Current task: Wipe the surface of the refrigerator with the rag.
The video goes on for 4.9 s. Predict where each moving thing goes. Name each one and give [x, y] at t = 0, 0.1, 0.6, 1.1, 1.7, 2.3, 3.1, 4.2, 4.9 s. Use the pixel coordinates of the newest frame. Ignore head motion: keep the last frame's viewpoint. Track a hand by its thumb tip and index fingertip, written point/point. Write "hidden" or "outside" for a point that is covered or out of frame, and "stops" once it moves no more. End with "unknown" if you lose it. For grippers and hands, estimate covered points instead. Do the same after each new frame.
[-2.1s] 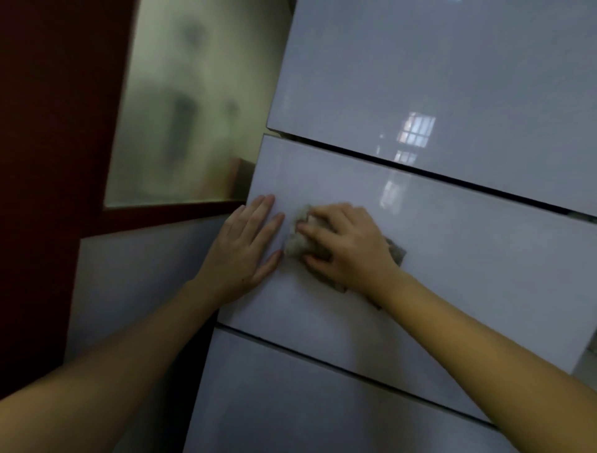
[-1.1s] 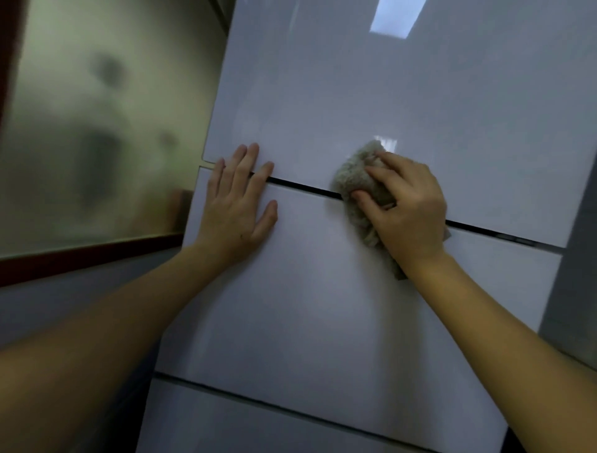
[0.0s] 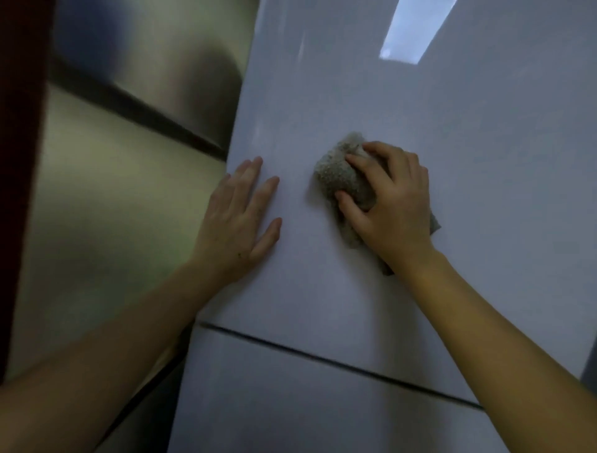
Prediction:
gray rag: [356, 185] [367, 131] outside outside outside outside outside [575, 154] [470, 82]
left hand: [274, 216]/[266, 178] [284, 169]/[275, 131] [313, 67]/[303, 37] [295, 79]/[287, 43] [296, 82]/[288, 46] [332, 45]/[326, 10] [370, 34]/outside [374, 62]/[358, 27] [326, 77]/[313, 43]
right hand: [343, 192]/[355, 158] [352, 139]/[366, 103] outside outside outside outside outside [563, 171]/[560, 134] [459, 99]/[467, 55]

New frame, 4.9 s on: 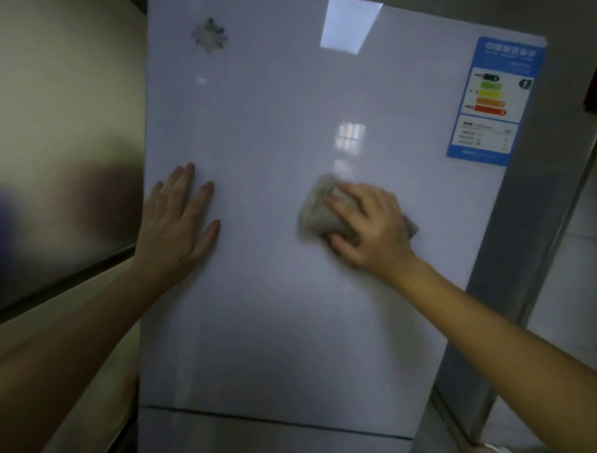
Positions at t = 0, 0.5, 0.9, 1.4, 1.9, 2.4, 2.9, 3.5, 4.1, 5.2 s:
gray rag: [336, 215] [285, 175] [236, 285] [208, 181] [190, 298] [186, 352] [199, 361] [196, 364] [316, 325] [354, 403]
left hand: [215, 217]/[203, 181] [202, 236]/[194, 202] [184, 253]/[172, 220] [170, 283]/[156, 252] [144, 372]/[137, 339] [163, 379]/[148, 347] [159, 389]/[147, 358] [156, 398]/[148, 365] [268, 348]/[262, 314] [275, 351]/[267, 317]
right hand: [329, 228]/[332, 192] [278, 183]/[279, 146] [228, 293]/[215, 273] [199, 193]/[193, 154] [186, 305]/[176, 281] [181, 358]/[173, 340] [196, 367]/[190, 346] [193, 370]/[185, 347] [309, 331]/[312, 302] [347, 408]/[341, 386]

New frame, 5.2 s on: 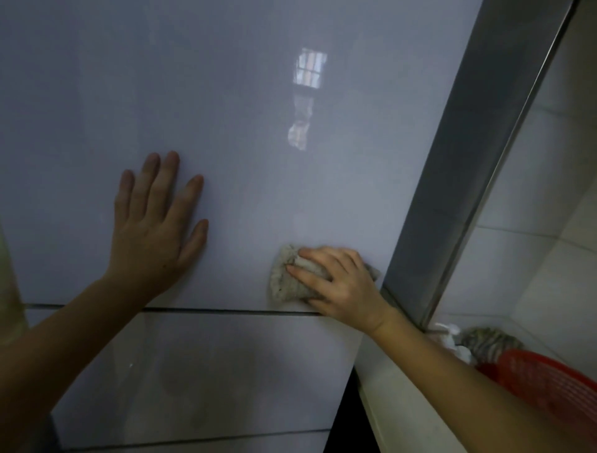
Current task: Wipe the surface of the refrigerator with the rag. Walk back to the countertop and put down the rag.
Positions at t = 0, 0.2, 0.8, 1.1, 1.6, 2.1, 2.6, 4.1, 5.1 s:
gray rag: [306, 277] [339, 200] [293, 306] [299, 338] outside outside hidden hidden hidden
left hand: [202, 216]/[188, 173] [201, 217]/[187, 171] [200, 221]/[186, 177] [200, 259]/[199, 232] outside outside outside unknown
right hand: [299, 285]/[291, 259] [330, 206]/[337, 169] [296, 306]/[292, 285] [295, 328]/[299, 299] outside outside unknown

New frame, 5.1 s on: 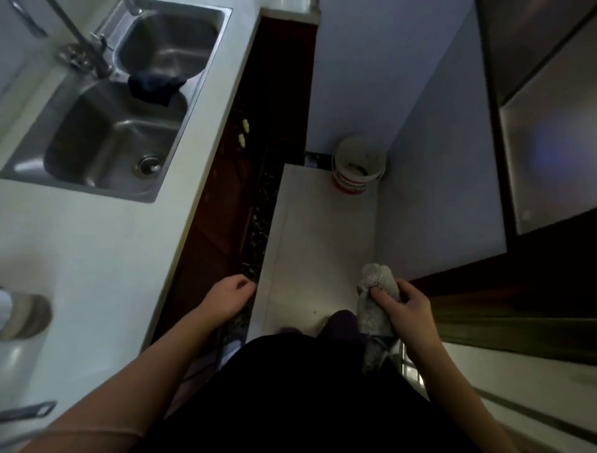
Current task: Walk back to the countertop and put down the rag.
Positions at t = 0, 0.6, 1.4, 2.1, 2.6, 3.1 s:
gray rag: [377, 306] [292, 168] [132, 192] [110, 253] [87, 277] [90, 275]
left hand: [254, 284]/[255, 293] [217, 270]/[225, 275] [149, 291]/[164, 293] [172, 311]/[186, 309] [166, 336]/[190, 335] [200, 340]/[213, 338]
right hand: [371, 289]/[376, 283] [278, 163]/[277, 163] [110, 195]/[105, 193] [123, 253]/[87, 243] [93, 271]/[68, 261] [105, 262]/[94, 261]

